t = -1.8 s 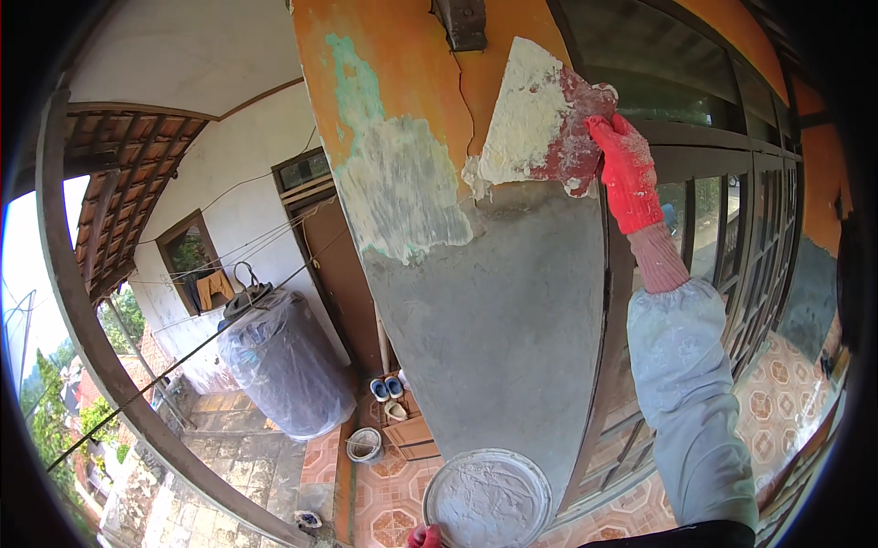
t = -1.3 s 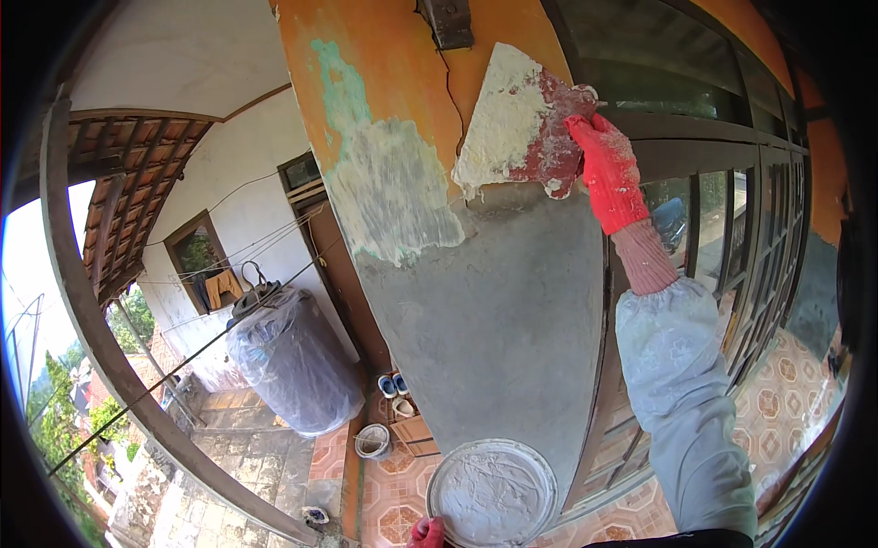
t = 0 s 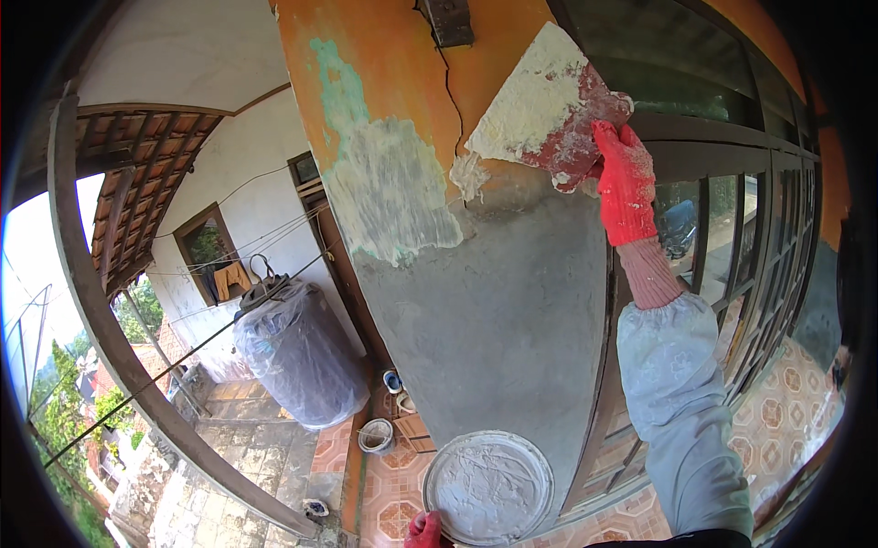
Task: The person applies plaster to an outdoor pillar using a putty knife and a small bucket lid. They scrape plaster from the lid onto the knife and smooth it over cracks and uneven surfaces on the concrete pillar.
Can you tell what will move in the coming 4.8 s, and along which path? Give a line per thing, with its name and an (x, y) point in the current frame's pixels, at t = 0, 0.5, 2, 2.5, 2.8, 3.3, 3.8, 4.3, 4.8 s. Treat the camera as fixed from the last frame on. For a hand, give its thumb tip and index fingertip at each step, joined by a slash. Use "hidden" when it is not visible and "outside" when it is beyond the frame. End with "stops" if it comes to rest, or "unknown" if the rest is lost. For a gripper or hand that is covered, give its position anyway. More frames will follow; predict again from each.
wide red putty knife: (551, 112) (542, 134) (538, 473) (583, 459) (535, 429) (528, 456) (531, 452) (540, 449) (553, 429)
round bucket lid with plaster: (487, 488) (487, 488) (442, 454) (444, 455) (444, 461) (448, 464) (447, 461) (434, 464) (446, 465)
left hand: (443, 532)/(437, 509) (444, 530)/(440, 511) (403, 484)/(416, 486) (406, 489)/(421, 493) (413, 494)/(425, 497) (416, 494)/(430, 499) (419, 494)/(427, 497) (407, 498)/(419, 501) (412, 500)/(426, 501)
right hand: (601, 125)/(592, 119) (593, 146)/(586, 138) (569, 464)/(565, 453) (592, 454)/(593, 439) (558, 447)/(557, 438) (553, 467)/(546, 467) (553, 467)/(550, 462) (561, 467)/(560, 457) (560, 450)/(564, 438)

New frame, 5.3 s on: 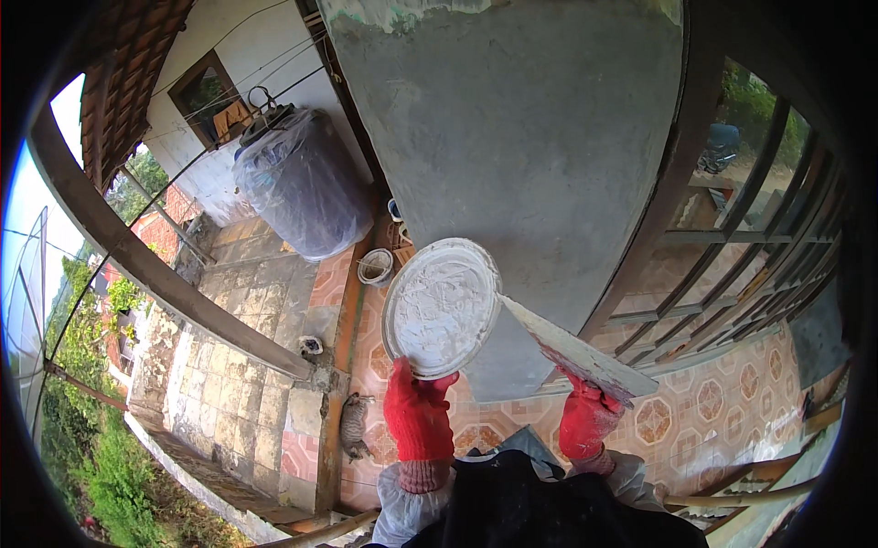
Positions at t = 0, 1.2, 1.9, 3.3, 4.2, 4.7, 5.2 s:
wide red putty knife: (580, 356) (569, 245) (466, 275) (452, 302) (463, 332) (644, 161) (662, 3)
round bucket lid with plaster: (442, 308) (425, 324) (407, 331) (393, 341) (382, 344) (393, 345) (403, 371)
left hand: (397, 364)/(418, 364) (386, 372)/(397, 375) (380, 375)/(383, 378) (370, 372)/(373, 376) (366, 374)/(372, 380) (377, 412)/(358, 390) (366, 438)/(348, 411)
right hand: (592, 386)/(602, 365) (600, 288)/(604, 268) (495, 314)/(508, 290) (472, 327)/(472, 298) (484, 338)/(488, 320) (669, 262)/(676, 213) (709, 84)/(713, 55)

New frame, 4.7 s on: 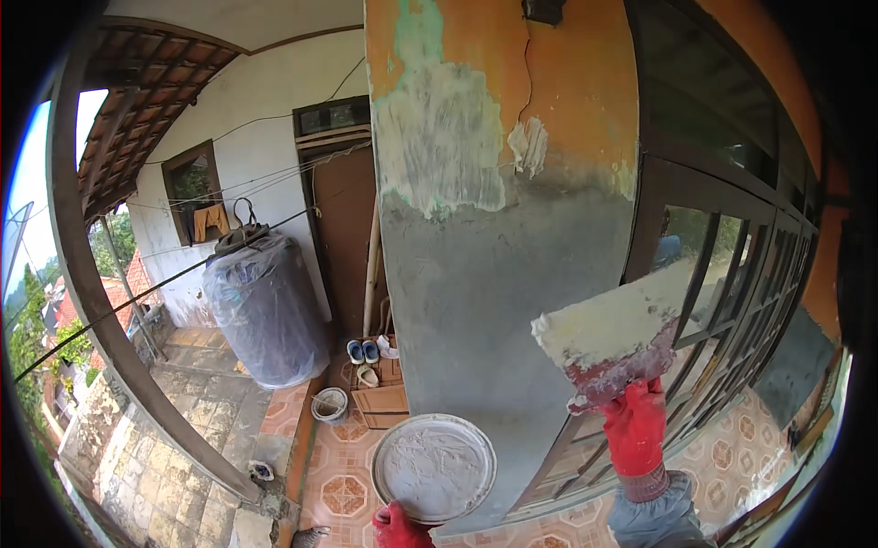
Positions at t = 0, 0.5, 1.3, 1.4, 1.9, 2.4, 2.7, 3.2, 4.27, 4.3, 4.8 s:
wide red putty knife: (613, 334) (634, 245) (558, 450) (568, 456) (647, 179) (622, 173) (622, 168) (621, 195) (610, 210) (619, 209) (621, 193)
round bucket lid with plaster: (434, 469) (456, 483) (433, 429) (425, 434) (446, 444) (437, 451) (438, 451) (436, 459) (456, 464) stops
left hand: (421, 521)/(405, 505) (425, 537)/(412, 516) (382, 462)/(389, 467) (372, 466)/(383, 473) (385, 484)/(397, 486) (376, 489)/(389, 489) (374, 490)/(385, 487) (397, 508)/(395, 498) (425, 521)/(425, 509) (426, 520)/(426, 510) (421, 512)/(424, 502)
right hand: (629, 383)/(630, 357) (650, 292)/(655, 269) (599, 439)/(587, 423) (610, 440)/(602, 420) (679, 219)/(676, 205) (656, 211)/(655, 196) (654, 210)/(654, 196) (652, 233)/(651, 219) (660, 249)/(659, 211) (662, 248)/(663, 210) (663, 226)/(663, 195)

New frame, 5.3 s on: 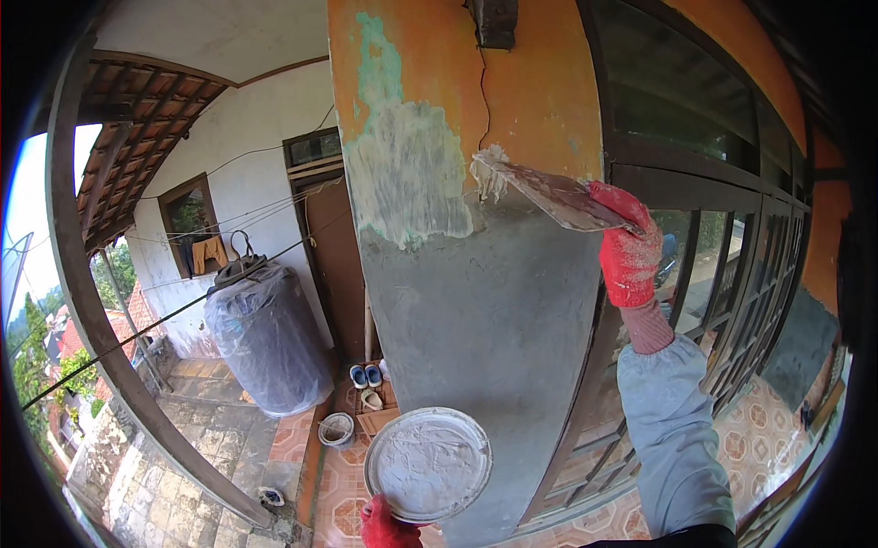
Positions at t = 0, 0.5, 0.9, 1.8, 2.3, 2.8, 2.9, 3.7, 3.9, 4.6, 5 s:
wide red putty knife: (554, 195) (562, 194) (556, 233) (576, 248) (584, 210) (572, 245) (556, 252) (444, 434) (371, 497) (321, 486) (293, 439)
round bucket lid with plaster: (428, 464) (435, 467) (441, 467) (456, 483) (466, 505) (445, 518) (431, 523) outside outside (294, 498) (278, 442)
left hand: (399, 517)/(400, 502) (402, 513)/(411, 509) (419, 520)/(408, 500) (430, 538)/(427, 522) outside outside outside outside outside (291, 514)/(286, 508) (265, 447)/(268, 448)
right hand: (610, 224)/(605, 194) (617, 216)/(610, 189) (614, 260)/(599, 226) (617, 265)/(620, 243) (630, 241)/(628, 221) (610, 266)/(610, 248) (595, 281)/(596, 264) (453, 456)/(460, 444) (384, 506)/(384, 500) (330, 490)/(329, 489) (297, 447)/(297, 446)

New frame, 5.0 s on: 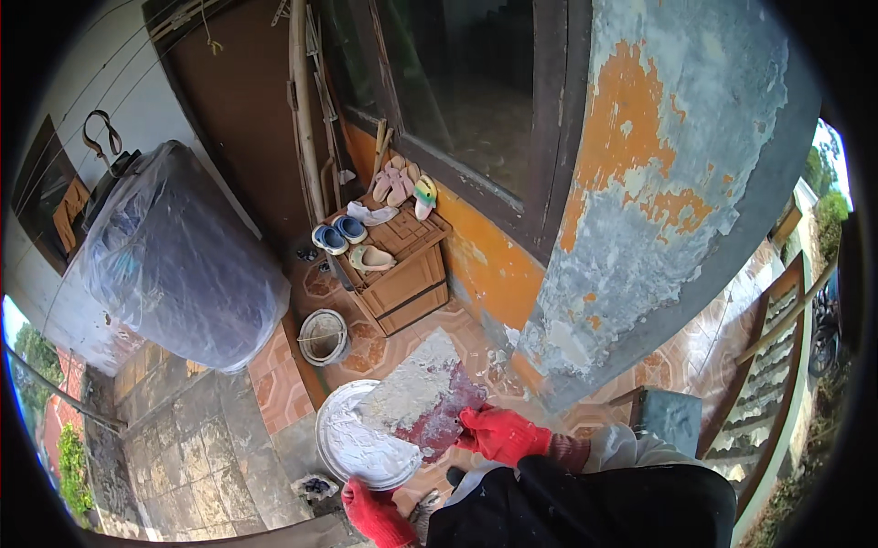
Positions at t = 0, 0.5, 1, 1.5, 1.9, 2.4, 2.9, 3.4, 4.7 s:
wide red putty knife: (425, 395) (361, 277) (313, 230) (282, 241) (287, 242) (362, 271) (488, 316) (521, 367) (496, 378)
round bucket lid with plaster: (368, 436) (316, 274) (295, 220) (278, 225) (292, 224) (353, 242) (460, 302) (492, 343) (487, 360)
left hand: (350, 480)/(356, 476) (280, 300)/(289, 304) (264, 230)/(268, 236) (254, 223)/(259, 229) (269, 221)/(274, 227) (327, 233)/(331, 240) (443, 289)/(443, 293) (481, 329)/(479, 331) (478, 350)/(480, 351)
right hand: (465, 409)/(454, 404) (377, 295)/(376, 298) (314, 243)/(317, 248) (270, 255)/(276, 258) (276, 254)/(283, 257) (348, 282)/(354, 285) (487, 325)/(490, 327) (516, 376)/(516, 376) (493, 387)/(494, 388)

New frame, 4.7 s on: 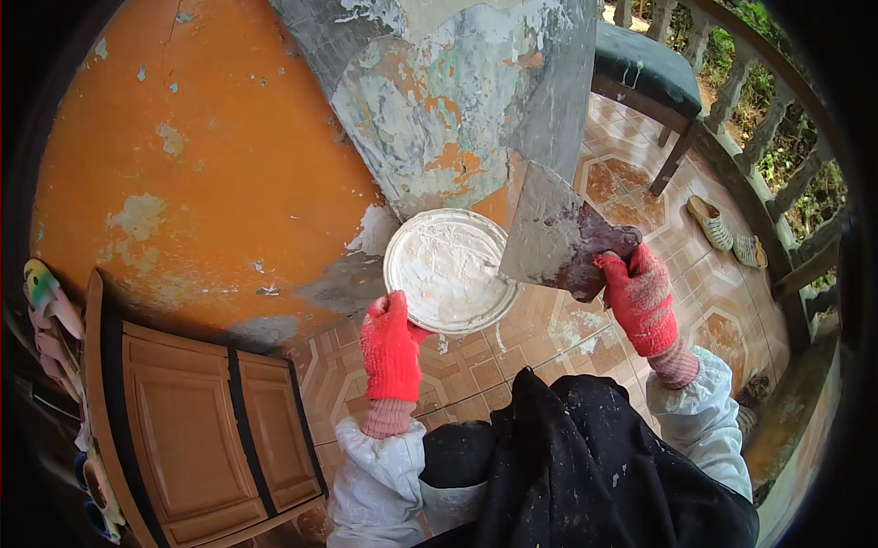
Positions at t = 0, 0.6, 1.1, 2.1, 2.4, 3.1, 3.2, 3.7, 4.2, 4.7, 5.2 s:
wide red putty knife: (560, 238) (538, 241) (556, 265) (563, 280) (539, 297) (524, 312) (524, 315) (546, 292) (551, 309) (539, 324) (553, 323)
round bucket lid with plaster: (453, 271) (441, 287) (477, 302) (485, 294) (489, 290) (495, 297) (495, 297) (498, 289) (501, 298) (498, 293) (500, 277)
left hand: (398, 295)/(406, 291) (389, 302)/(397, 301) (427, 306)/(435, 305) (447, 303)/(450, 301) (455, 307)/(459, 307) (462, 305)/(467, 306) (462, 303)/(467, 303) (458, 299)/(464, 298) (451, 307)/(455, 305) (449, 292)/(453, 291) (452, 270)/(457, 273)
right hand: (602, 255)/(602, 254) (576, 252)/(575, 258) (594, 271)/(593, 277) (590, 278)/(592, 286) (570, 292)/(573, 303) (559, 319)/(563, 331) (558, 322)/(561, 333) (578, 306)/(576, 318) (604, 308)/(588, 341) (569, 336)/(547, 346) (553, 337)/(528, 348)

